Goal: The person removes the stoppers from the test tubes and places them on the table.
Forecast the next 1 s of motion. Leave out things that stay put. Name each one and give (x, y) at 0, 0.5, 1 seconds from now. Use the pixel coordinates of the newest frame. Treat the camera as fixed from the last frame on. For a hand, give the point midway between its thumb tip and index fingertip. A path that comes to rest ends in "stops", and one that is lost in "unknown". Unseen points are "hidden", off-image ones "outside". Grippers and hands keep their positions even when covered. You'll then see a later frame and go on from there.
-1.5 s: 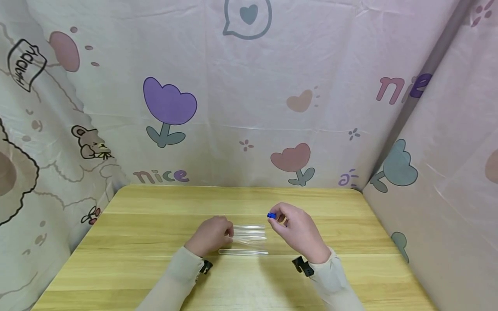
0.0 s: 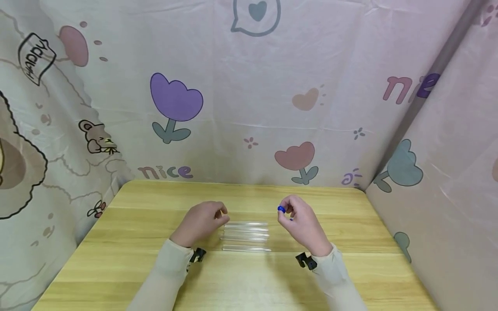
blue stopper: (281, 209) (304, 217) (309, 225)
right hand: (275, 212) (298, 220) (303, 229)

